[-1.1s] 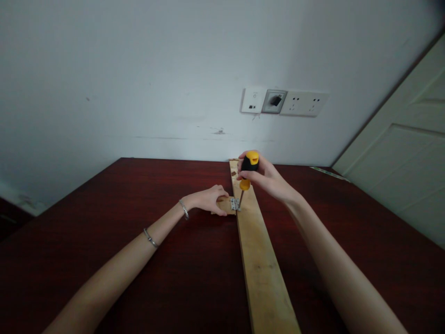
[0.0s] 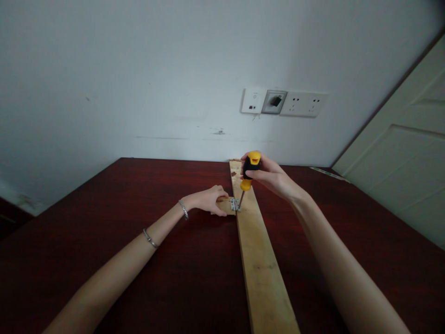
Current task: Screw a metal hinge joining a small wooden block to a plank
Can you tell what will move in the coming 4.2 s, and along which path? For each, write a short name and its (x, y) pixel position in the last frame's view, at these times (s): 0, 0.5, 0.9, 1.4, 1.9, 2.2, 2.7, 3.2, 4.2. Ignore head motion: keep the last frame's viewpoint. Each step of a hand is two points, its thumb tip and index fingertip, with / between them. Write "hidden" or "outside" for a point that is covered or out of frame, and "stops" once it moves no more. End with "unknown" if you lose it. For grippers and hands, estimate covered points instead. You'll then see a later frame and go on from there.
right hand: (246, 173)/(244, 162) (240, 171)/(241, 162) (245, 169)/(247, 164) (250, 163)/(240, 154) (245, 169)/(254, 159) (248, 164)/(244, 158) (245, 170)/(254, 160) (250, 181)/(247, 163) (249, 172)/(243, 161)

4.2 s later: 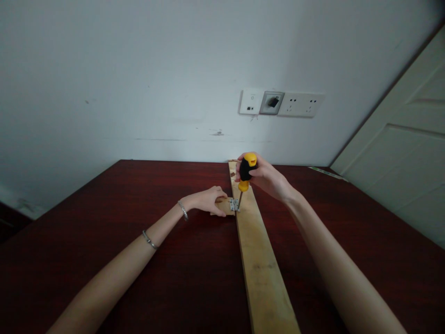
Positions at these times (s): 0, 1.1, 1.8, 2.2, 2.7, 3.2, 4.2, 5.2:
right hand: (247, 173)/(241, 161) (248, 170)/(243, 162) (249, 175)/(243, 165) (244, 175)/(241, 165) (237, 170)/(246, 161) (243, 166)/(240, 159) (237, 173)/(247, 162) (239, 165)/(241, 153)

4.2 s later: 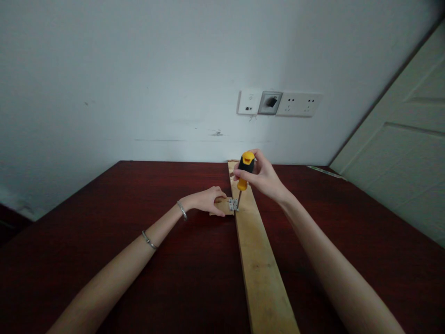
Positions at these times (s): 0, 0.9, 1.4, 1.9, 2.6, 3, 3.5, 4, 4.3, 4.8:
yellow and black screwdriver: (243, 181) (244, 179) (245, 179) (245, 179) (247, 177) (265, 171) (266, 192) (265, 199) stops
right hand: (235, 172)/(245, 162) (238, 165)/(240, 153) (240, 162)/(242, 152) (240, 162)/(242, 153) (245, 159)/(246, 151) (265, 153)/(269, 146) (254, 177)/(256, 172) (254, 184)/(256, 181) stops

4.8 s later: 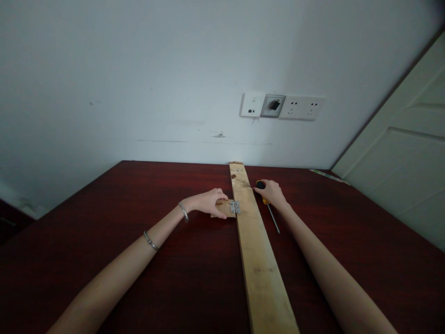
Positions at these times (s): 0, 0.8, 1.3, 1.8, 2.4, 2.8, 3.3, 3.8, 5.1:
left hand: (226, 221)/(229, 204) (226, 220)/(228, 205) (226, 219)/(228, 206) (226, 220)/(228, 205) (226, 220)/(228, 205) (226, 220)/(229, 204) (225, 221)/(228, 202) (232, 200)/(227, 204) (231, 198)/(225, 204)
right hand: (255, 188)/(259, 184) (260, 185)/(267, 188) (255, 217)/(269, 211) (236, 239)/(259, 228) (241, 239)/(261, 232) (243, 240)/(260, 232) (245, 240)/(261, 231) (244, 241)/(261, 232) (240, 239)/(258, 231)

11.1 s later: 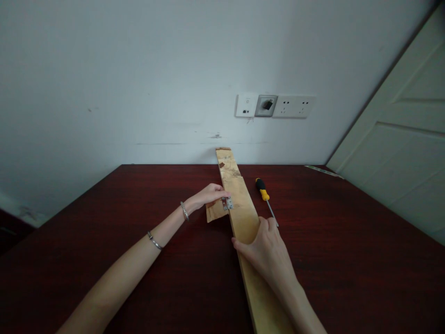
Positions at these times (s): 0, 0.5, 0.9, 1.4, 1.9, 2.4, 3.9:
left hand: (231, 196)/(228, 199) (231, 197)/(227, 200) (231, 194)/(230, 197) (237, 204)/(235, 199) (236, 205)/(233, 196) (230, 199)/(229, 195) (227, 205)/(223, 202)

